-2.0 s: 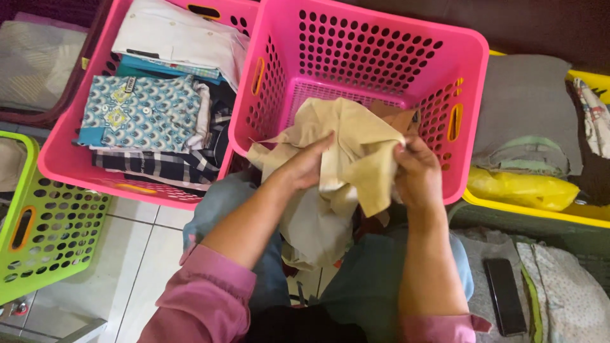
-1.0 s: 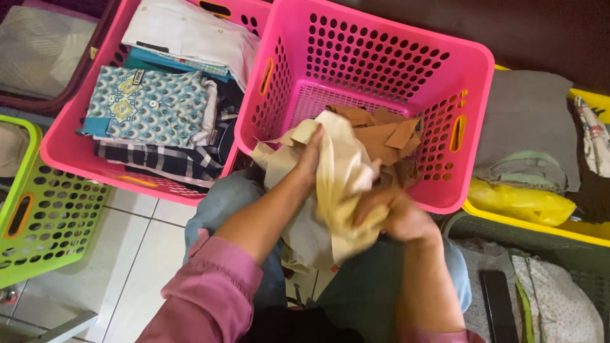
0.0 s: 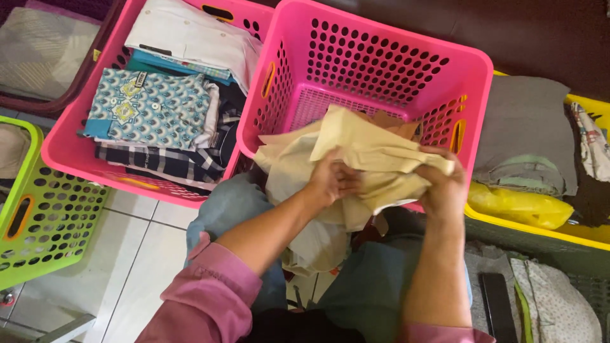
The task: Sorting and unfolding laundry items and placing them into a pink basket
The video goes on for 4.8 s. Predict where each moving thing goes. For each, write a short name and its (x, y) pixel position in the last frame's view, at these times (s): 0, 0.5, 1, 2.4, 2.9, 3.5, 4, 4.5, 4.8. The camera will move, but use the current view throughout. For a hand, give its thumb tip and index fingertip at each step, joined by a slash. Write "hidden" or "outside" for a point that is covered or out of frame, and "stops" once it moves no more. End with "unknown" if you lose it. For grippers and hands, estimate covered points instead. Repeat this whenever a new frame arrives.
pale yellow cloth: (351, 170) (336, 164) (329, 170) (336, 164) (348, 173) (381, 172) (336, 166) (343, 177) (333, 170)
left hand: (340, 151)/(355, 169) (339, 144)/(341, 145) (366, 201)/(362, 194) (333, 145)/(341, 144) (353, 172)/(354, 167) (309, 147)/(369, 156) (315, 145)/(328, 143) (317, 157)/(327, 144) (299, 139)/(319, 135)
right hand: (417, 171)/(429, 147) (416, 181)/(421, 165) (355, 189)/(367, 150) (398, 229)/(379, 188) (416, 150)/(424, 144) (453, 181)/(468, 150) (399, 187)/(394, 184) (411, 150)/(414, 144) (370, 164)/(377, 143)

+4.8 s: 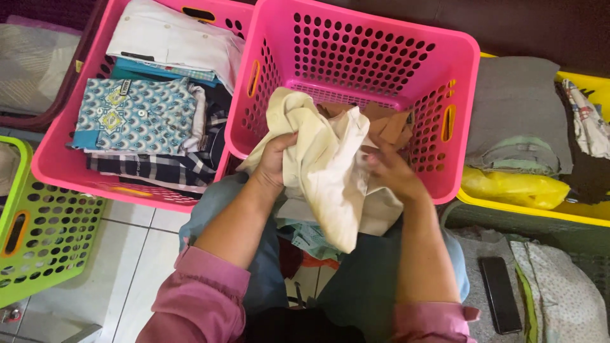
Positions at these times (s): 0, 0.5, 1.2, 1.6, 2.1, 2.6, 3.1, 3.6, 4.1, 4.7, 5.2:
pale yellow cloth: (328, 167) (366, 160) (338, 162) (341, 165) (324, 142) (336, 158) (349, 163) (333, 151) (348, 159) (340, 151) (325, 155)
left hand: (292, 137)/(313, 132) (299, 116)/(316, 117) (277, 120)/(327, 115) (307, 119)/(349, 137) (278, 106)/(307, 103) (328, 149)/(343, 146) (305, 119)/(361, 138) (333, 142)/(339, 151) (326, 134)/(355, 142) (291, 127)/(323, 116) (280, 123)/(307, 118)
right hand: (365, 158)/(371, 137) (478, 136)/(469, 128) (378, 147)/(403, 125) (378, 162)/(368, 147) (342, 192)/(336, 188) (364, 161)/(378, 137) (411, 153)/(415, 141) (378, 162)/(400, 125) (416, 147)/(417, 140) (349, 170)/(381, 132) (296, 222)/(288, 212)

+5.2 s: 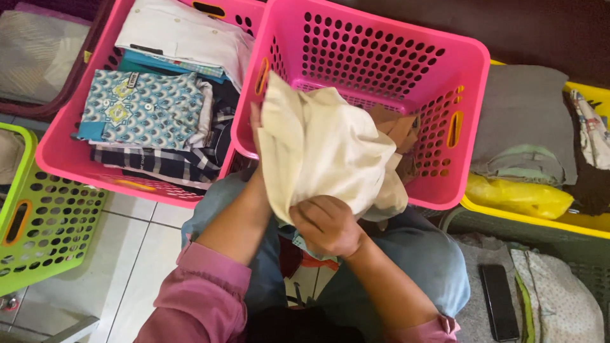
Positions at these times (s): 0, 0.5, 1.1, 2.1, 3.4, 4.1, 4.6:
pale yellow cloth: (329, 154) (342, 160) (373, 168) (341, 150) (327, 128) (367, 147) (367, 162)
left hand: (284, 121)/(310, 117) (337, 156)/(352, 137) (357, 176)/(349, 140) (289, 98)/(308, 110) (278, 107)/(298, 107) (354, 194)/(340, 111) (367, 167)/(344, 119)
right hand: (299, 221)/(291, 210) (349, 166)/(393, 136) (442, 151)/(444, 151) (338, 188)/(352, 150) (345, 202)/(370, 133) (466, 151)/(434, 146) (438, 183)/(422, 150)

